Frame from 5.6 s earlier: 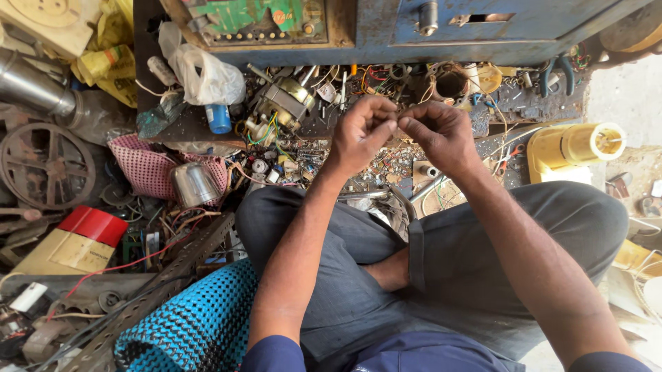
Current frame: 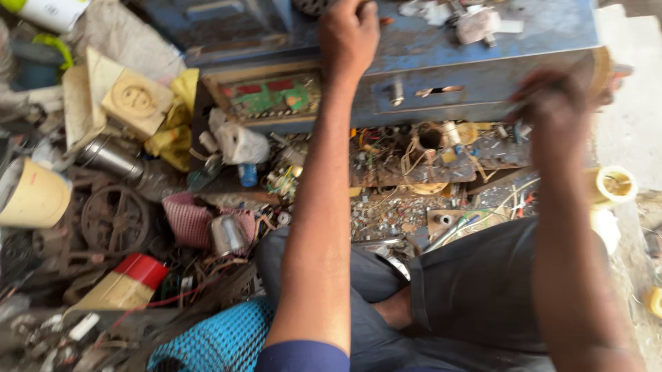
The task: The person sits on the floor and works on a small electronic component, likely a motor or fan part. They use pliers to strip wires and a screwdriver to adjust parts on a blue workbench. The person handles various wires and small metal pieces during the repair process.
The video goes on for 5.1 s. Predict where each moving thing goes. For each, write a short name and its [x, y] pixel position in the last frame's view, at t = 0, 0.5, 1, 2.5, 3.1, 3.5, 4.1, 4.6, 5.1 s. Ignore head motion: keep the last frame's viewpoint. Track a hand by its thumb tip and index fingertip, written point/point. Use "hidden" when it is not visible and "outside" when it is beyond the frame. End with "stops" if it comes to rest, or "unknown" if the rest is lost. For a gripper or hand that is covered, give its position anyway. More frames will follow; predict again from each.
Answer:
left hand: outside/[365, 4] outside [390, 11]/outside [374, 122]/[378, 102] [398, 240]/[398, 235] [402, 238]/[413, 228] [425, 236]/[439, 220] [422, 210]/[426, 214] [431, 240]/[440, 220]

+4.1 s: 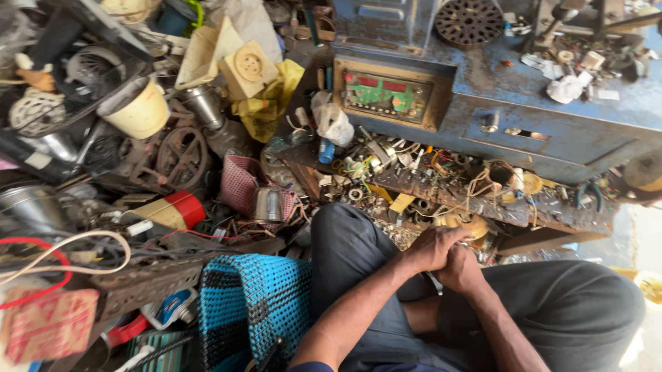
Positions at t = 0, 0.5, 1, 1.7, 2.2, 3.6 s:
left hand: [453, 245]/[470, 234] [452, 228]/[452, 236] [456, 251]/[465, 242] [450, 220]/[451, 234] [449, 231]/[448, 226] [460, 237]/[457, 229]
right hand: [434, 265]/[437, 256] [440, 258]/[465, 220] [439, 254]/[473, 215] [431, 246]/[459, 210] [481, 186]/[492, 179] [532, 125]/[529, 112]

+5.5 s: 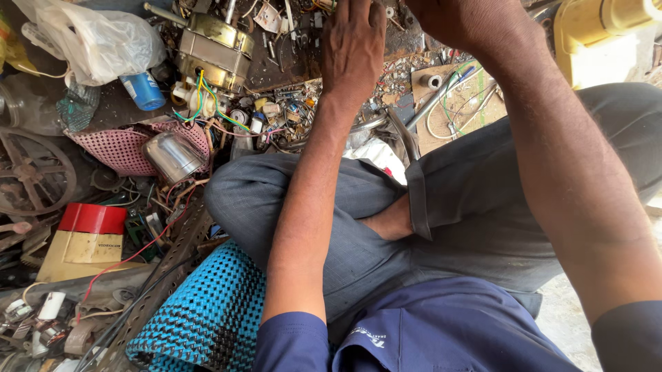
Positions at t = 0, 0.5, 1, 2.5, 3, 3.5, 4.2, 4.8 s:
blue metal cabinet door with knob: outside outside outside outside outside outside outside [608, 12]
left hand: [373, 19]/[372, 4] [303, 13]/[305, 5] [302, 20]/[296, 9] outside outside [296, 1]/outside [308, 9]/[303, 4] [341, 43]/[341, 35]

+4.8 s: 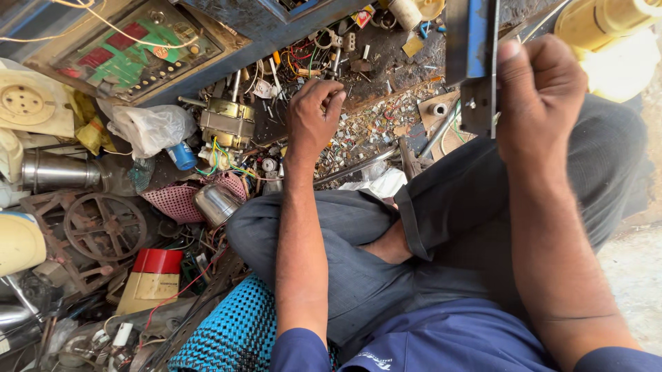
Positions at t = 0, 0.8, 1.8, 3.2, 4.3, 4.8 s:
blue metal cabinet door with knob: [476, 46] [471, 42] [407, 35] [402, 29] outside outside
left hand: [341, 94]/[340, 89] [311, 81]/[309, 78] [400, 119]/[381, 69] [373, 84]/[373, 67] [376, 85]/[374, 73] [382, 93]/[375, 72]
right hand: [511, 49]/[506, 81] [504, 41]/[491, 64] [430, 88]/[431, 76] [548, 1]/outside outside unknown

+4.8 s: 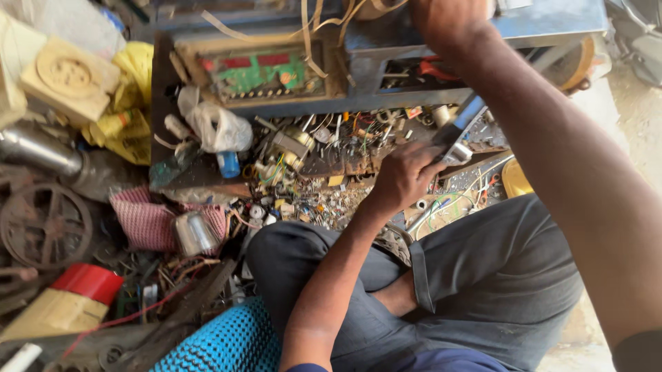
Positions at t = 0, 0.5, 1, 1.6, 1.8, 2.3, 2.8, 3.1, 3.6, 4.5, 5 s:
blue metal cabinet door with knob: [476, 109] [472, 106] [526, 79] [501, 87] [471, 110] [472, 118] [460, 115] [463, 112] [466, 110] [479, 102] [466, 106]
left hand: [444, 165]/[442, 150] [445, 165]/[438, 144] [480, 56]/outside [428, 168]/[429, 138] [419, 166]/[422, 158] [419, 165]/[416, 164] [412, 159]/[407, 165] [415, 160]/[410, 162] stops

